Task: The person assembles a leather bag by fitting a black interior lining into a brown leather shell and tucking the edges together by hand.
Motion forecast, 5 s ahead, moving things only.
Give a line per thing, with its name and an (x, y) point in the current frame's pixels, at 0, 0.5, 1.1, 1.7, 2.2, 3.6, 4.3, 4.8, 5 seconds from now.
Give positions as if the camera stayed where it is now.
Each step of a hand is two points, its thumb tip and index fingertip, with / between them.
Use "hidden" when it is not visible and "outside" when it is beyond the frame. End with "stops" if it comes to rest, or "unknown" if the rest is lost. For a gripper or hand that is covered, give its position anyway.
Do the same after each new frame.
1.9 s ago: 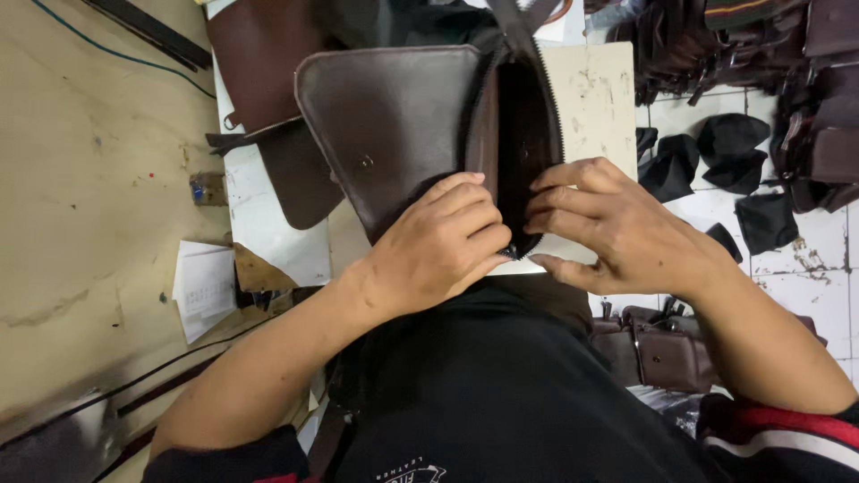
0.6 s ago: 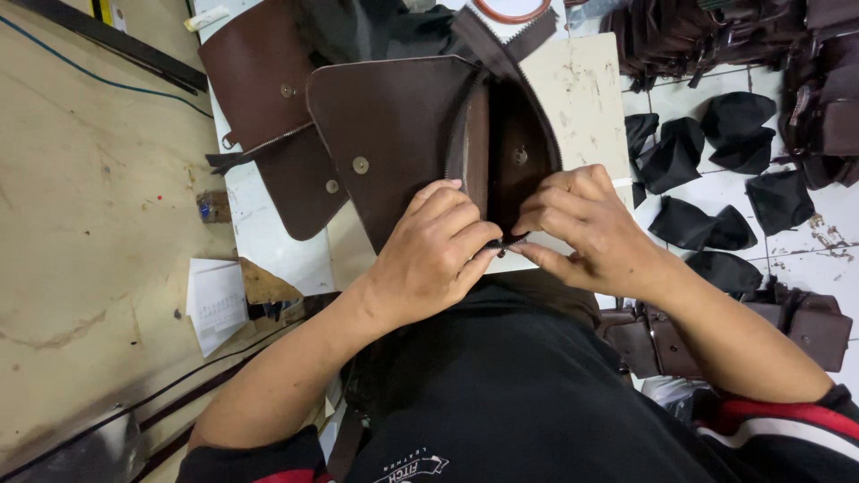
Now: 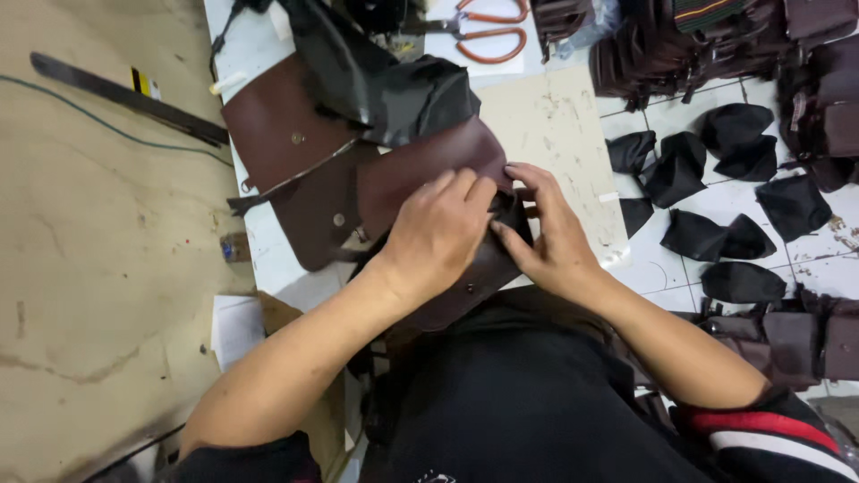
brown leather bag shell with zipper and flap: (450, 228) (581, 275) (518, 277) (517, 271) (516, 270) (517, 278) (521, 275) (517, 286) (518, 284)
left hand: (485, 218)/(484, 199) (485, 184)/(509, 152) (472, 199)/(471, 184) (459, 194)/(455, 200) (457, 194)/(464, 195) (472, 209)/(476, 197) (472, 198)/(471, 195) (473, 203)/(469, 199) (466, 213)/(464, 199)
right hand: (496, 224)/(510, 168) (550, 182)/(520, 160) (494, 197)/(488, 193) (489, 195)/(477, 192) (491, 198)/(477, 191) (502, 193)/(480, 203) (499, 192)/(481, 201) (487, 205)/(492, 208) (489, 207)/(494, 209)

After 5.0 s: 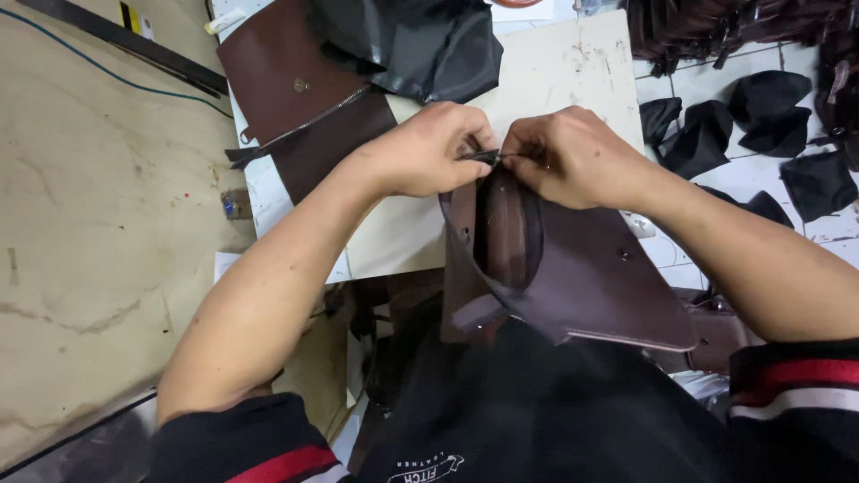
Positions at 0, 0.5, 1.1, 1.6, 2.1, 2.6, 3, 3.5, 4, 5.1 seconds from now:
brown leather bag shell with zipper and flap: (537, 252) (532, 251) (527, 256) (536, 258) (539, 256) (534, 259) (535, 262) (531, 273) (537, 277) (544, 307)
left hand: (484, 174)/(483, 159) (478, 160)/(487, 148) (464, 158)/(479, 152) (466, 167)/(478, 159) (462, 171)/(476, 167) (463, 170)/(477, 155) (459, 167)/(469, 152) (457, 182)/(466, 149) (465, 189)/(468, 182) (463, 219)/(469, 213)
right hand: (511, 168)/(516, 170) (506, 163)/(503, 164) (491, 168)/(490, 165) (492, 172)/(488, 177) (485, 163)/(480, 177) (481, 175)/(481, 176) (485, 170)/(486, 174) (485, 180)/(487, 182) (491, 192)/(489, 191) (490, 216)/(485, 215)

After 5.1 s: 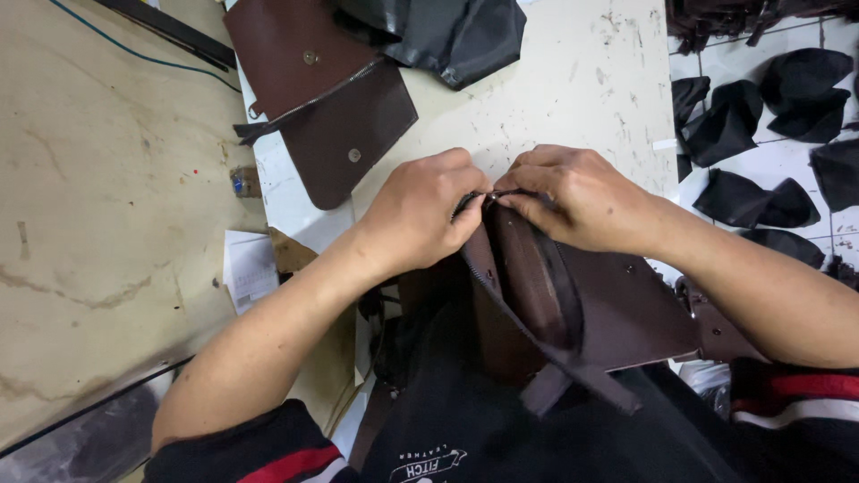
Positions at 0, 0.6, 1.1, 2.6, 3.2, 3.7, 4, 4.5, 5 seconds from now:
right hand: (507, 199)/(502, 197) (511, 198)/(504, 201) (511, 202)/(506, 202) (516, 205)/(502, 202) (512, 204)/(507, 200) (507, 205)/(504, 201) (508, 204)/(507, 204) (506, 216)/(504, 199) (512, 208)/(511, 208)

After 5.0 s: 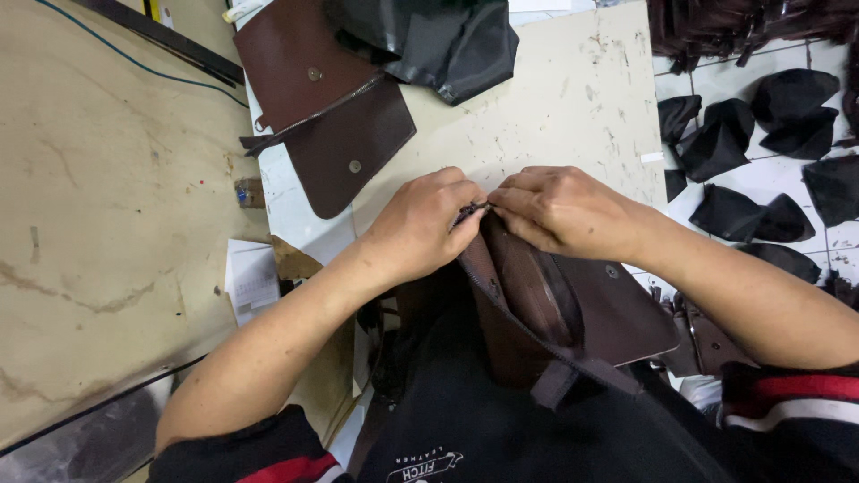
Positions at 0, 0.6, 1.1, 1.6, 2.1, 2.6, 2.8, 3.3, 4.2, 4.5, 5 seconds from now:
brown leather bag shell with zipper and flap: (557, 298) (557, 298) (558, 298) (564, 302) (568, 300) (570, 304) (567, 293) (543, 279) (539, 276) (539, 277) (535, 266)
left hand: (479, 216)/(479, 205) (482, 212)/(480, 205) (484, 214)/(478, 208) (486, 215)/(482, 212) (487, 215)/(483, 210) (485, 216)/(485, 212) (490, 204)/(494, 196) (493, 211)/(495, 198) (482, 211)/(477, 198) (475, 213)/(478, 201) (472, 196)/(476, 185)
right hand: (504, 216)/(504, 216) (501, 212)/(503, 216) (503, 211)/(503, 218) (503, 217)/(495, 212) (509, 213)/(498, 210) (502, 216)/(500, 218) (504, 200)/(512, 202) (506, 215)/(507, 201) (507, 207)/(511, 198) (499, 211)/(503, 199) (500, 188)/(500, 184)

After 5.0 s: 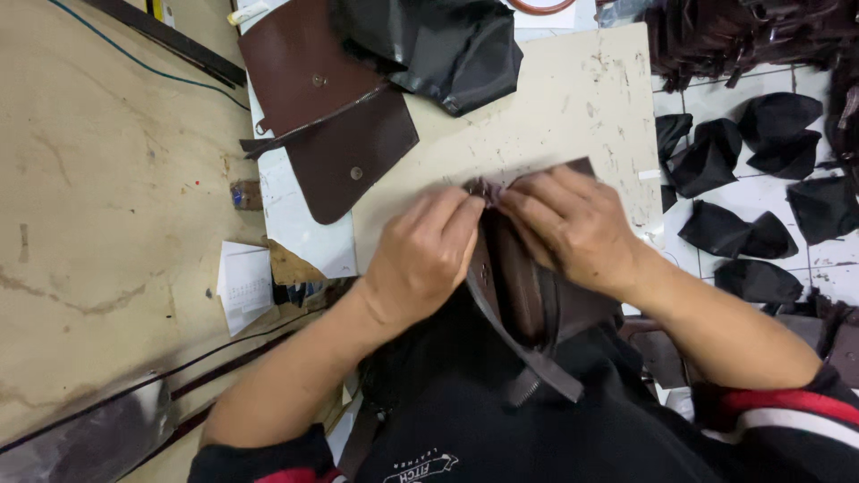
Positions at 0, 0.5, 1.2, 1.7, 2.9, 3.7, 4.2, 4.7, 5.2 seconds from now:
brown leather bag shell with zipper and flap: (534, 279) (528, 223) (478, 206) (481, 192) (541, 172) (538, 171) (533, 171) stops
left hand: (474, 209)/(478, 198) (462, 140)/(467, 127) (466, 268)/(467, 260) (499, 262)/(507, 261) (491, 274)/(496, 279) (490, 272)/(497, 271) (492, 265)/(490, 270) stops
right hand: (502, 202)/(502, 197) (490, 131)/(507, 130) (503, 215)/(484, 212) (523, 267)/(515, 256) (538, 274)/(527, 275) (524, 278)/(521, 275) (519, 274)/(516, 279) stops

